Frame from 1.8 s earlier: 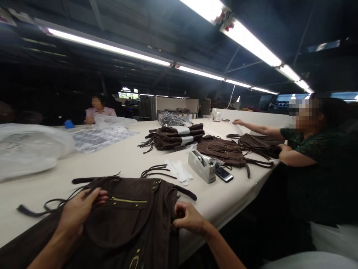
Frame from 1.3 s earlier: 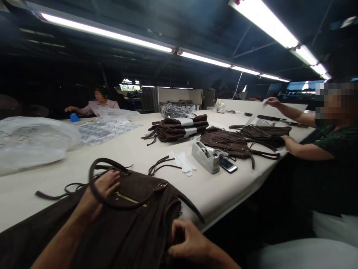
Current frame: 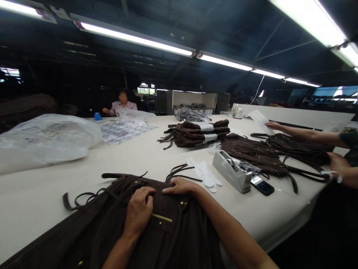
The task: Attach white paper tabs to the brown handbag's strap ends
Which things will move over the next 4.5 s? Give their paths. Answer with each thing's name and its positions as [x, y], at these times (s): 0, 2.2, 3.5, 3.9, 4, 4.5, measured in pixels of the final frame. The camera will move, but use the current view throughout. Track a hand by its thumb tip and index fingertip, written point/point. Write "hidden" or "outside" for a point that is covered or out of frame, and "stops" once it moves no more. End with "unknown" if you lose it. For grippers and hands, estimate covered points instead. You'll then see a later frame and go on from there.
brown handbag with brass hardware: [143, 235] [149, 242] [173, 203] [165, 201] [163, 202] [163, 207]
right hand: [162, 191]/[170, 193] [133, 261]/[123, 193] [180, 153]/[175, 159] [174, 165]/[173, 165] [185, 163]/[184, 162] [191, 167]/[190, 166]

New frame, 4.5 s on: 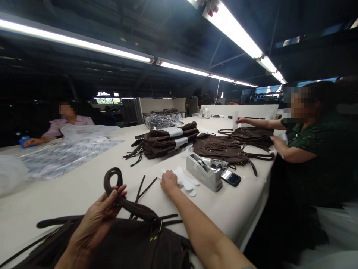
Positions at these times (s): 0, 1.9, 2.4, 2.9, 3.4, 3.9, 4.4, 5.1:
brown handbag with brass hardware: [126, 250] hidden hidden [138, 224] [125, 232] [105, 256] [114, 259] outside
white paper tab: [175, 175] hidden [192, 149] [167, 158] [156, 167] [129, 185] [134, 183] [122, 181]

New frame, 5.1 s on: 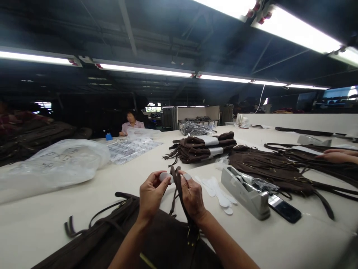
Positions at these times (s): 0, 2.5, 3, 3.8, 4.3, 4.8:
brown handbag with brass hardware: [148, 250] [175, 234] [169, 238] [169, 241] [167, 242] [160, 250]
white paper tab: [171, 177] [175, 182] [177, 183] [180, 182] [179, 184] [170, 190]
left hand: [172, 177]/[167, 173] [172, 183]/[166, 179] [176, 181]/[172, 180] [179, 182]/[177, 179] [177, 191]/[175, 183] [172, 192]/[168, 189]
right hand: [183, 178]/[177, 171] [177, 182]/[176, 183] [173, 184]/[180, 184] [177, 180]/[177, 183] [174, 185]/[180, 181] [170, 192]/[172, 190]

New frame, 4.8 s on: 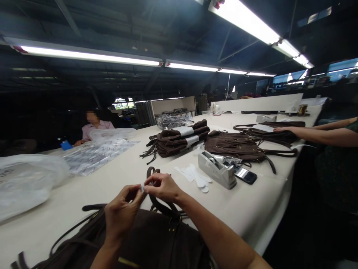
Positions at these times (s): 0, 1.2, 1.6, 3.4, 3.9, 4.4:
brown handbag with brass hardware: [137, 248] [148, 236] [150, 229] outside outside outside
white paper tab: [142, 188] [151, 175] [151, 167] [134, 165] [150, 183] [150, 183]
left hand: [144, 189]/[141, 187] [137, 180]/[132, 175] [133, 172]/[128, 164] outside unknown
right hand: [142, 191]/[145, 187] [155, 179]/[158, 180] [154, 175]/[153, 181] [137, 174]/[140, 167] [191, 225]/[186, 213] [166, 217]/[164, 201]

